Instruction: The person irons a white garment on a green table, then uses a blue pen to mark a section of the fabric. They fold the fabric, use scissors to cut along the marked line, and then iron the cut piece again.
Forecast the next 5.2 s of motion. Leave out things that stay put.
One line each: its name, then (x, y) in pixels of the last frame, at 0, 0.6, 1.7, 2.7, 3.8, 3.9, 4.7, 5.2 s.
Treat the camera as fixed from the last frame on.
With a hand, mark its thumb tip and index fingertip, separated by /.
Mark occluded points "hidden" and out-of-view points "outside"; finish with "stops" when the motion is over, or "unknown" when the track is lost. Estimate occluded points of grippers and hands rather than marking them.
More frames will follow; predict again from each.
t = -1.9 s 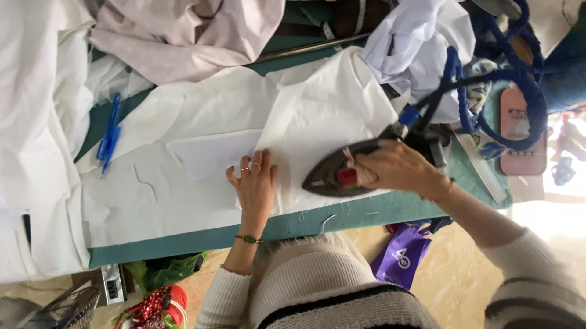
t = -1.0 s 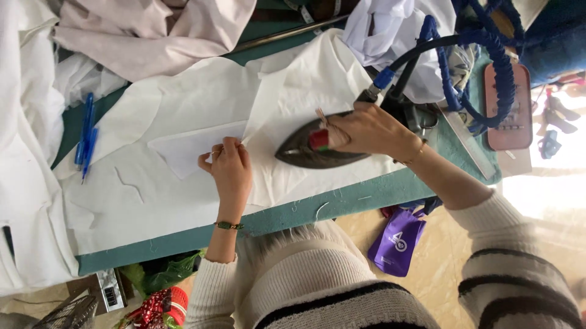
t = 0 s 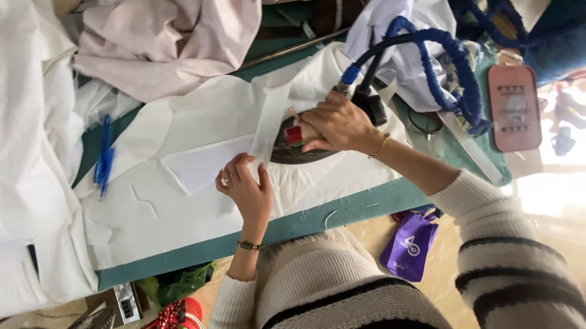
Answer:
white garment piece with folded hem: (316, 128) (330, 140) (319, 143) (318, 146) (320, 139) (320, 139) (325, 125) (323, 126)
left hand: (261, 165)/(254, 159) (339, 200)/(341, 189) (390, 165)/(379, 134) (395, 165)/(382, 136) (395, 175)/(387, 144) (393, 188)/(383, 161) (269, 168)/(260, 160) (264, 163)/(251, 157)
right hand: (302, 155)/(308, 123) (369, 148)/(372, 138) (360, 83)/(357, 89) (353, 97)/(343, 92) (387, 96)/(393, 84) (391, 104)/(396, 102) (306, 145)/(303, 120) (304, 139)/(306, 122)

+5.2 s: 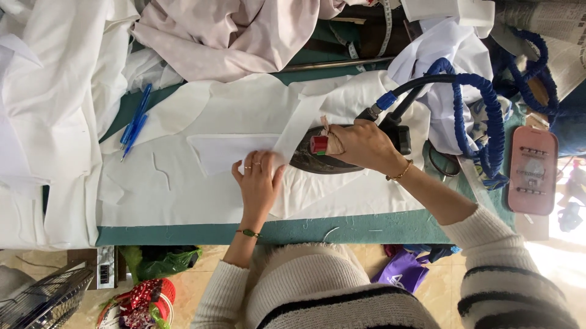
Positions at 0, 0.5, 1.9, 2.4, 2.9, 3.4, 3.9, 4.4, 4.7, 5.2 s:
steam iron with red handle: (346, 148) (346, 147) (393, 222) (387, 174) (368, 144) (367, 147) (364, 146) stops
white garment piece with folded hem: (348, 144) (347, 146) (343, 137) (342, 136) (335, 142) stops
left hand: (284, 166)/(273, 156) (279, 158)/(264, 145) (281, 160)/(269, 154) (309, 190)/(308, 168) (318, 199)/(316, 181) (316, 196)/(314, 180) (314, 199)/(314, 179) (303, 205)/(302, 184) (269, 191)/(255, 166) (241, 182)/(214, 162)
right hand: (329, 152)/(335, 137) (327, 149)/(336, 138) (381, 226)/(383, 218) (374, 176)/(376, 166) (361, 141)/(362, 133) (357, 139)/(360, 138) (358, 133)/(365, 135) (358, 129)/(367, 135) (357, 128)/(367, 134) (362, 128)/(369, 133)

